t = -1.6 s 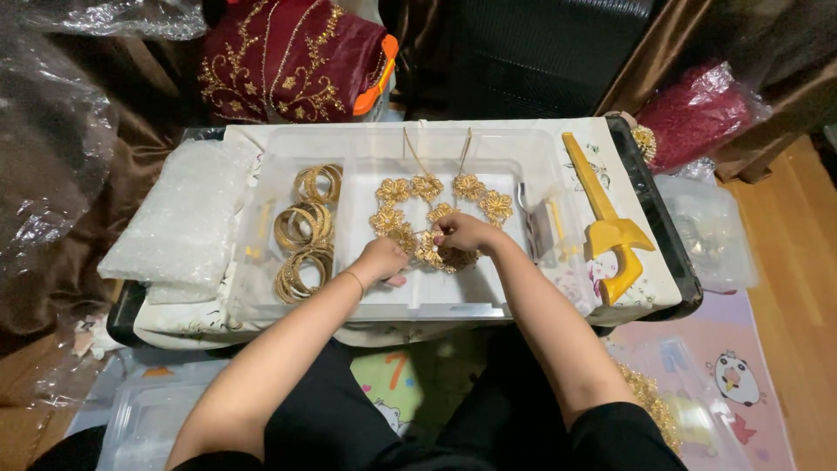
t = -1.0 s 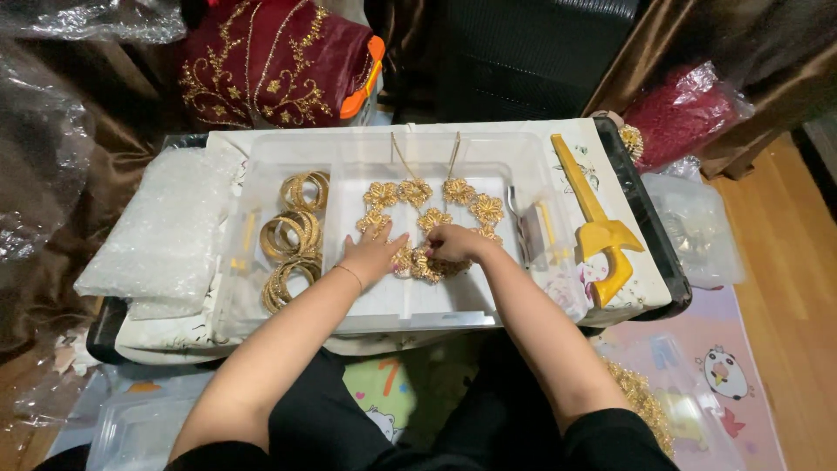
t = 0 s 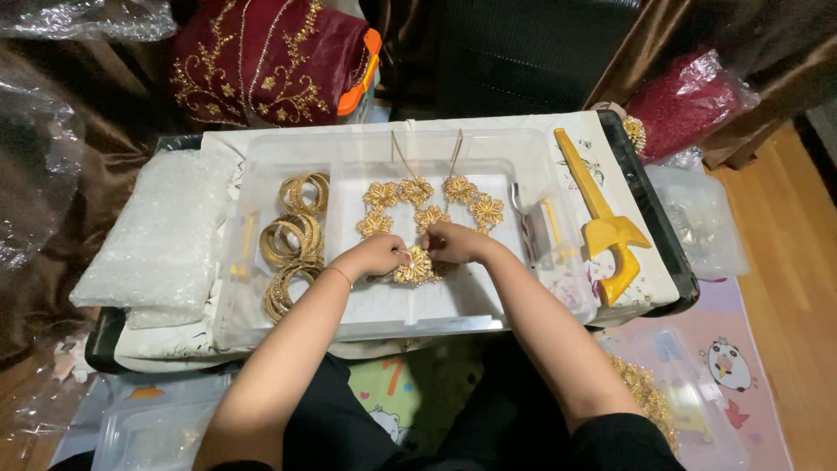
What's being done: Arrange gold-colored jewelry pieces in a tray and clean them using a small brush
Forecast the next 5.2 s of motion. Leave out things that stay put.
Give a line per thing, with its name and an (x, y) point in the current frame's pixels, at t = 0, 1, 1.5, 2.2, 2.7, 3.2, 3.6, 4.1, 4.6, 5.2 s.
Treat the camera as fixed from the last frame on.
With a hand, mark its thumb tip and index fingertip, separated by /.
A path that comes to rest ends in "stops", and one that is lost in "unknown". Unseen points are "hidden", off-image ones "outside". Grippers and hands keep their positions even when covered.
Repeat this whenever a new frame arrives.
left hand: (407, 262)/(403, 259) (400, 246)/(400, 243) (404, 244)/(402, 242) (405, 241)/(397, 245) (405, 239)/(396, 244) (402, 234)/(394, 242) (396, 233)/(388, 239) (387, 239)/(385, 244) (403, 244)/(399, 248) (407, 256)/(390, 255)
right hand: (430, 261)/(427, 249) (437, 267)/(430, 251) (450, 266)/(437, 263) (417, 272)/(416, 263) (421, 275)/(419, 269) (425, 276)/(420, 264) (427, 272)/(427, 262) (421, 264)/(424, 246) (412, 251)/(414, 248) (424, 253)/(426, 250)

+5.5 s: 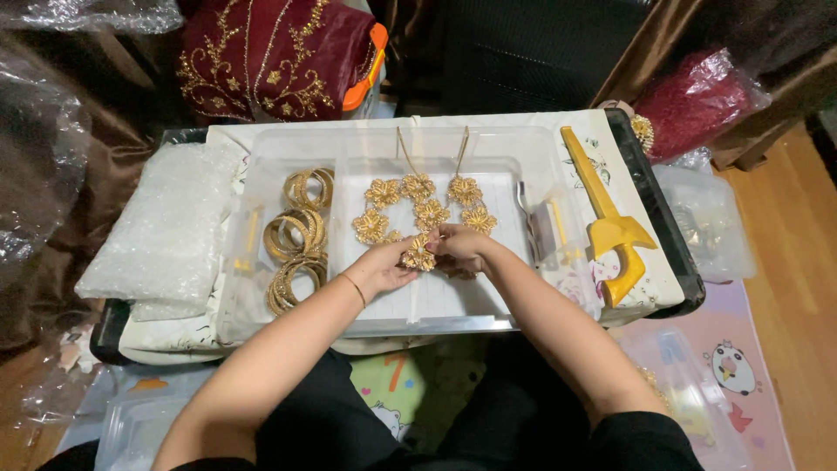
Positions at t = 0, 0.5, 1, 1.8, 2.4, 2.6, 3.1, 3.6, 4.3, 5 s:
purple and white toothbrush: (528, 218) (528, 218) (528, 218) (520, 211) (507, 201) (470, 229) (440, 249) (441, 249) (441, 239) (440, 253)
left hand: (410, 239)/(406, 249) (410, 243)/(412, 246) (412, 241)/(414, 240) (421, 238)/(415, 239) (415, 238)/(416, 236) (407, 232)/(409, 235) (399, 230)/(401, 240) (399, 233)/(403, 241) (389, 219)/(405, 236) (394, 218)/(406, 235)
right hand: (427, 250)/(428, 245) (519, 202)/(513, 193) (619, 161)/(617, 167) (530, 224)/(530, 224) (513, 223)/(518, 223) (485, 236)/(479, 239) (454, 251)/(461, 250) (456, 248)/(459, 246) (454, 247)/(456, 245) (454, 255)/(457, 253)

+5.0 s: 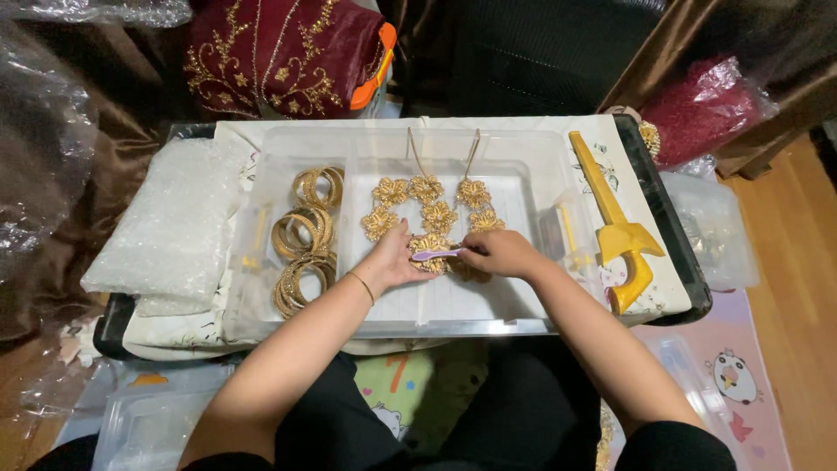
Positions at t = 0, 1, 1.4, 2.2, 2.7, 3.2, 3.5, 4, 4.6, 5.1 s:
purple and white toothbrush: (451, 253) (464, 247) (470, 250) (467, 248) (466, 247) (465, 236) (465, 230) (464, 237) (477, 254) (466, 250)
left hand: (406, 216)/(416, 233) (405, 235)/(419, 238) (408, 237)/(409, 240) (407, 228)/(407, 245) (411, 239)/(407, 247) (411, 244)/(405, 241) (411, 246)/(407, 243) (411, 242)/(408, 247) stops
right hand: (464, 255)/(466, 254) (473, 259)/(477, 261) (479, 259)/(481, 259) (480, 261)/(482, 255) (480, 251)/(482, 248) (477, 241)/(481, 240) (476, 241)/(480, 241) (475, 244)/(480, 243) (492, 254)/(493, 252) (480, 257)/(484, 252)

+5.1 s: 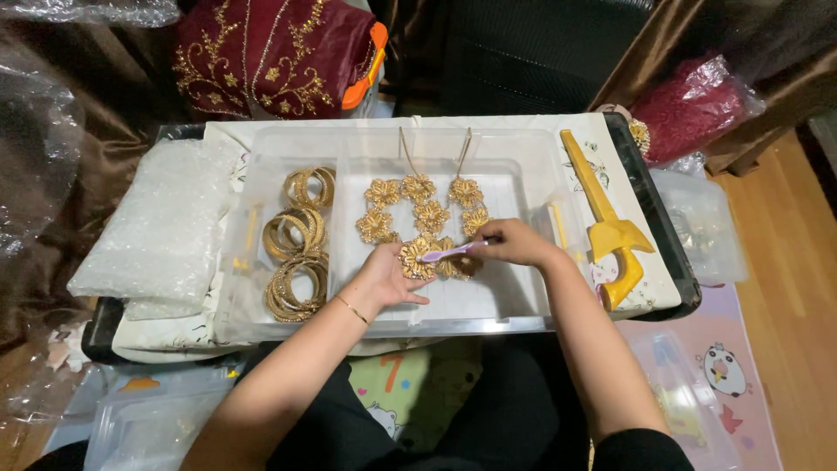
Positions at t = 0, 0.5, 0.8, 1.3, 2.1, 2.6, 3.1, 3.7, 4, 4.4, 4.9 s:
left hand: (401, 236)/(406, 249) (390, 230)/(398, 243) stops
right hand: (473, 256)/(477, 251) (467, 251)/(474, 241) (467, 249)/(475, 240) (464, 243)/(470, 235) (460, 255)/(462, 244) (465, 260)/(465, 250) (472, 256)/(472, 246) (479, 265)/(479, 254) (486, 255)/(486, 248) (480, 251)/(481, 244) (475, 245)/(475, 238)

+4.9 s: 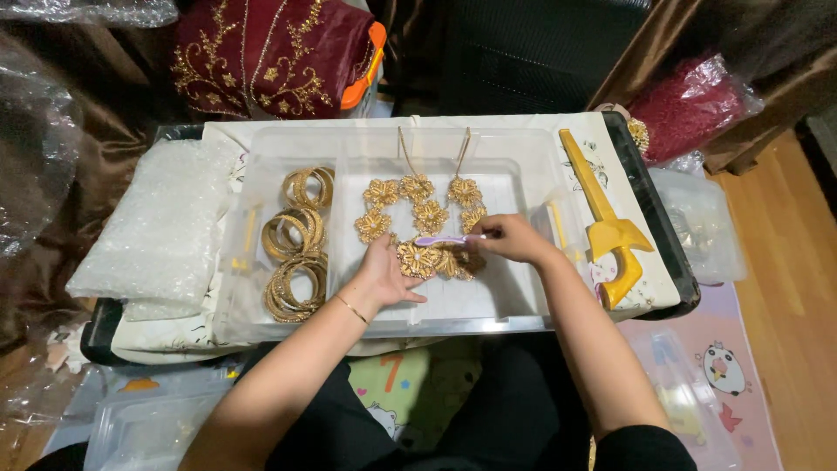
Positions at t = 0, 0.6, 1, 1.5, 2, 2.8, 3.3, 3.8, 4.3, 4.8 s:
purple and white toothbrush: (455, 239) (446, 238) (443, 234) (442, 245) (444, 254) (451, 250) (446, 249) (454, 240) (452, 262) (464, 242)
right hand: (474, 243)/(474, 237) (464, 242)/(467, 235) (460, 237)/(463, 229) (461, 244)/(463, 236) (458, 251)/(461, 242) (468, 256)/(469, 246) (465, 250)/(468, 242) (473, 254)/(475, 243) (470, 264)/(470, 253) (482, 251)/(483, 243)

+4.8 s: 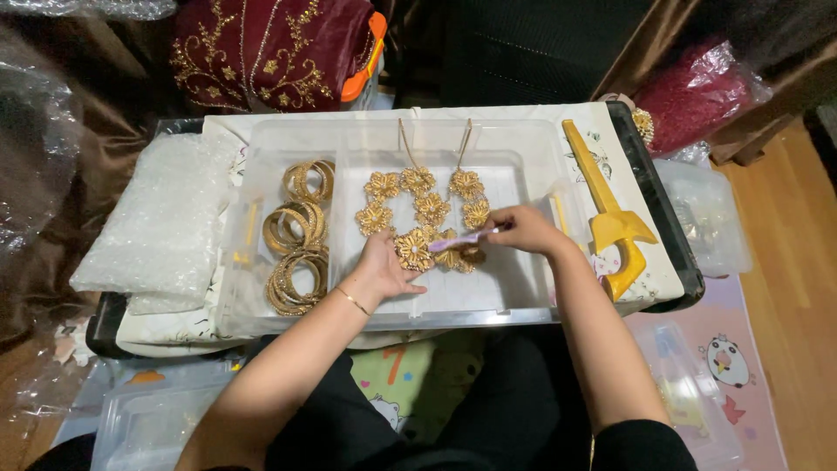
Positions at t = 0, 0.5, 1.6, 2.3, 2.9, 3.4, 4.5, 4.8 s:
purple and white toothbrush: (468, 237) (456, 230) (444, 247) (452, 237) (448, 242) (456, 247) (457, 231) (459, 247)
right hand: (486, 245)/(487, 238) (477, 236)/(477, 231) (462, 245)/(465, 236) (470, 242)/(471, 233) (467, 243)/(469, 235) (476, 253)/(476, 243) (477, 241)/(478, 233) (479, 247)/(480, 240)

